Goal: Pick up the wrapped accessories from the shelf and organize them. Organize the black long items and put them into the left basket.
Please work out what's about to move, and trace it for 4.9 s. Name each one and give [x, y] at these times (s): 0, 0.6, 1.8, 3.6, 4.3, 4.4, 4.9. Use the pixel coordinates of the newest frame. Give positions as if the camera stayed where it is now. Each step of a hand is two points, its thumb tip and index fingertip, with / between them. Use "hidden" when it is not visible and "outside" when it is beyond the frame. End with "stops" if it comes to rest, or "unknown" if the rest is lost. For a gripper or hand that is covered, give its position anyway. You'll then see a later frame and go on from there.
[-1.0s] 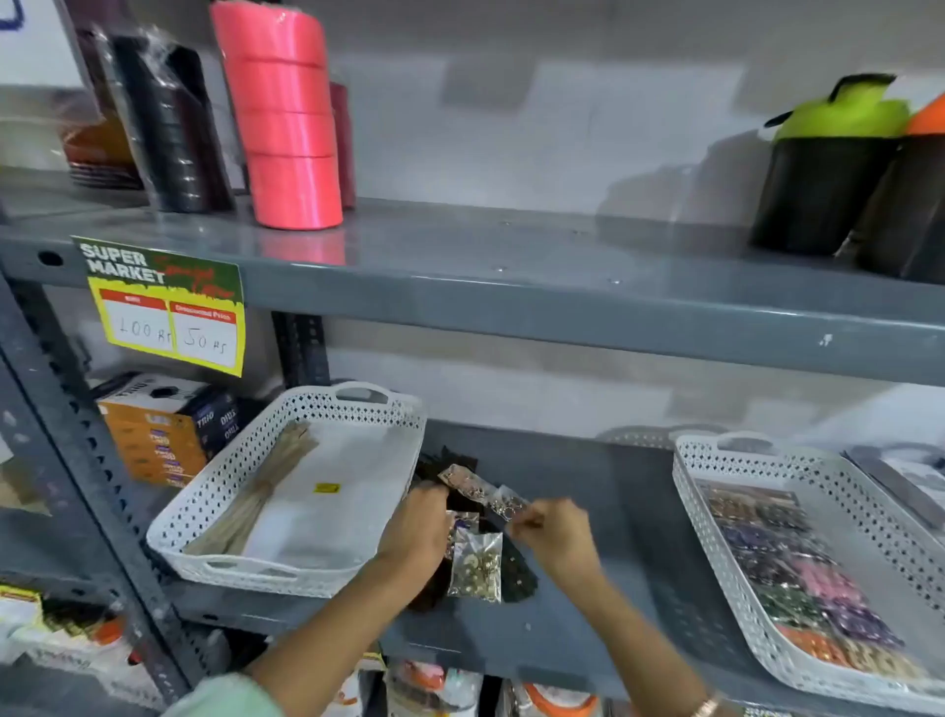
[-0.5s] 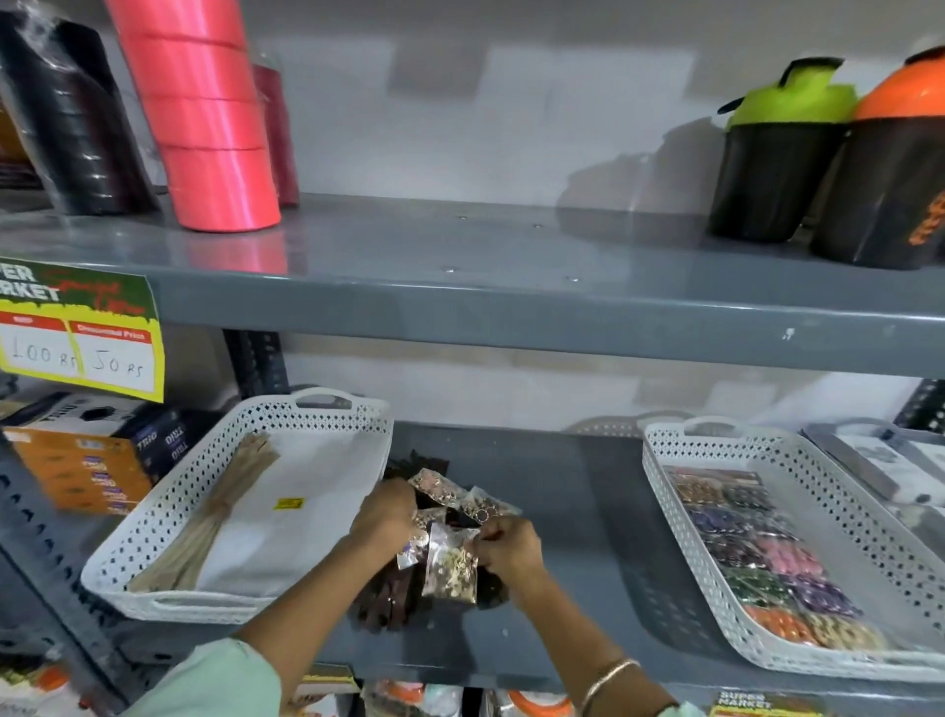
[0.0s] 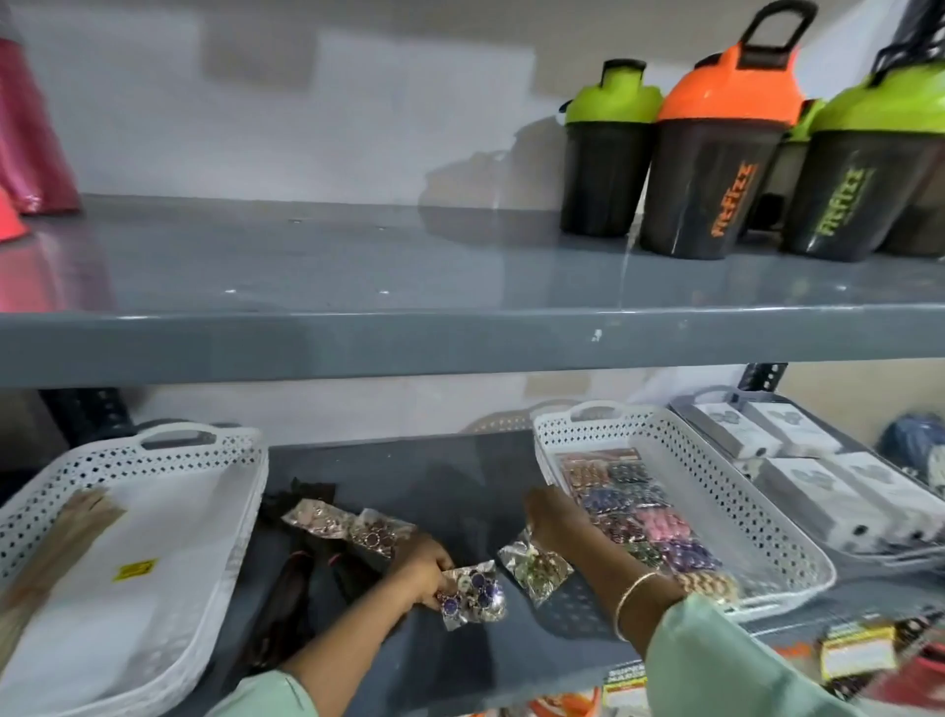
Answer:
packet of blue buttons: [471, 594] [475, 595] [475, 595] [475, 595] [475, 595] [470, 598] [561, 522]
packet of pink buttons: [319, 519] [334, 526] [464, 534] [457, 533] [457, 533] [461, 531] [487, 506]
packet of dark buttons: [381, 532] [381, 532] [508, 515] [517, 518] stops
bundle of dark brown zippers: [286, 591] [286, 591] [286, 591] [283, 591] [283, 553] stops
bundle of black zippers: [347, 569] [347, 569] [347, 569] [332, 577] [333, 543] stops
left hand: [448, 592]/[454, 583] [336, 497]/[335, 491] [456, 511]/[455, 502] [267, 557]/[278, 551] [419, 514]/[417, 502] [440, 509]/[450, 493] [485, 501]/[482, 484]
right hand: [534, 516]/[531, 510] [421, 513]/[423, 508] [530, 486]/[528, 487] [331, 554]/[352, 543] [480, 573]/[479, 559] [478, 583]/[474, 561] [585, 510]/[578, 498]

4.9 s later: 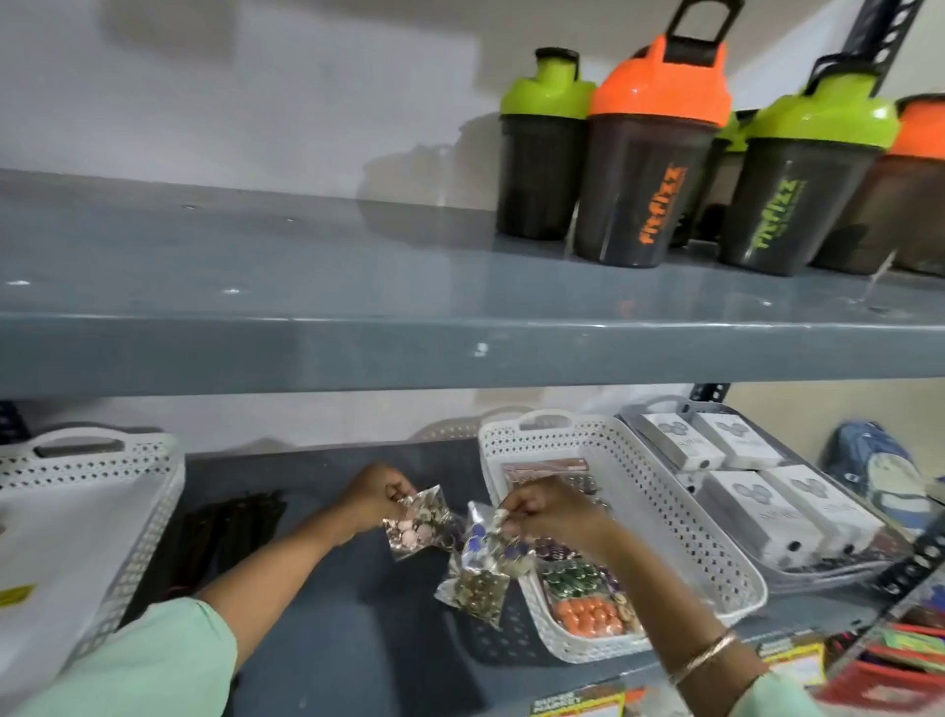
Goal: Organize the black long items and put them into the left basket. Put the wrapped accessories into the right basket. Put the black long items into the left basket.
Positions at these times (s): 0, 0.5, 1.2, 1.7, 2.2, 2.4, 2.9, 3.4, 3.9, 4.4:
packet of blue buttons: [493, 541] [632, 568] [634, 561] [634, 561] [634, 561] [634, 561] hidden hidden hidden hidden
packet of gold buttons: [475, 591] [475, 591] [475, 591] [485, 531] [609, 520] [609, 528] hidden hidden hidden hidden
packet of pink buttons: [418, 523] [575, 574] [568, 571] [568, 571] [568, 571] [568, 571] hidden hidden hidden hidden
packet of dark buttons: [456, 533] [456, 533] [457, 534] [434, 490] [552, 521] [555, 530] hidden hidden hidden hidden
bundle of dark brown zippers: [189, 554] [189, 554] [189, 554] [189, 554] [189, 554] [189, 554] [189, 554] [189, 651] [218, 587] outside
bundle of black zippers: [244, 540] [244, 540] [244, 540] [244, 540] [244, 540] [244, 540] [244, 540] [232, 614] [257, 553] [69, 581]
left hand: [419, 517]/[418, 498] [543, 522]/[548, 505] [445, 511]/[449, 521] [426, 469]/[429, 470] [537, 488]/[536, 487] [531, 493]/[536, 489] [333, 484]/[325, 469] [159, 568]/[153, 539] [231, 536]/[223, 527] [1, 523]/outside
right hand: [521, 527]/[516, 514] [635, 549]/[628, 541] [482, 538]/[475, 531] [486, 520]/[501, 507] [615, 500]/[599, 490] [607, 498]/[592, 485] [443, 471]/[433, 475] [228, 573]/[253, 568] [253, 506]/[254, 501] [70, 522]/[82, 507]

